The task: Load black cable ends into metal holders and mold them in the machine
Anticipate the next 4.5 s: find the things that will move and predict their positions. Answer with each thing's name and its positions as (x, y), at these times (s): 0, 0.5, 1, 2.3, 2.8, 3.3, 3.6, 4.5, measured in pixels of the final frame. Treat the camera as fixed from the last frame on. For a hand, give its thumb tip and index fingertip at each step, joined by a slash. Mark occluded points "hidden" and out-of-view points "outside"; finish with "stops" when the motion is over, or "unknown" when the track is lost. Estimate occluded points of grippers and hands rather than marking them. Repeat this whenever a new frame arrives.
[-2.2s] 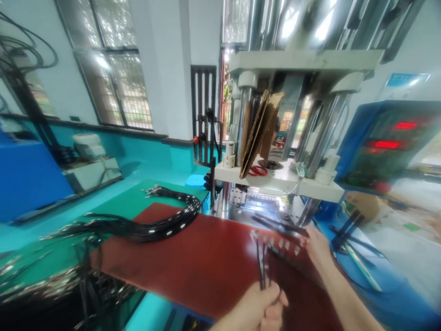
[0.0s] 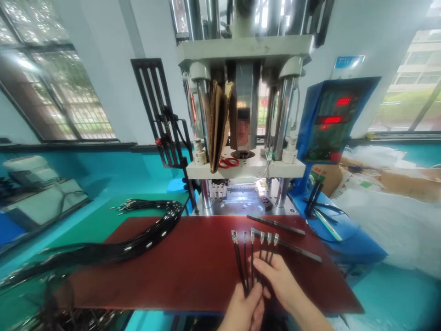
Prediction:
small bunch of black cables: (249, 276) (237, 268) (232, 268) (230, 270) (174, 278) outside (148, 215) (173, 233)
single black cable: hidden hidden hidden hidden (222, 250) (216, 228) (221, 222) (221, 222)
left hand: (260, 281)/(265, 294) (245, 267)/(253, 278) (243, 263)/(250, 272) (243, 268)/(243, 269) (172, 242)/(179, 256) outside (111, 177)/(109, 191) (176, 228)/(181, 229)
right hand: (252, 258)/(250, 261) (246, 247)/(244, 256) (237, 245)/(239, 248) (228, 246)/(228, 255) (235, 221)/(232, 222) (248, 207)/(247, 209) (179, 251)/(176, 221) (172, 254)/(170, 255)

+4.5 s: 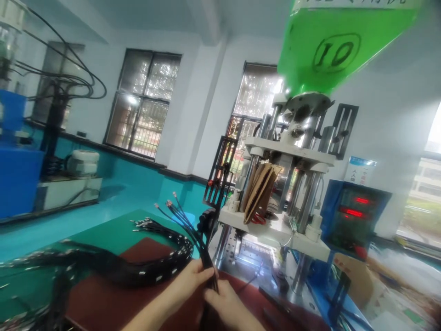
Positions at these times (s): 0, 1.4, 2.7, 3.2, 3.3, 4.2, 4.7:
small bunch of black cables: (209, 271) (188, 261) (184, 245) (136, 235) (127, 238) (197, 271) outside
left hand: (217, 266)/(216, 270) (195, 230)/(190, 234) (179, 223)/(178, 227) (103, 209)/(103, 211) (95, 212)/(95, 213) outside (7, 314)/(16, 320)
right hand: (203, 295)/(196, 298) (201, 316)/(195, 310) outside unknown

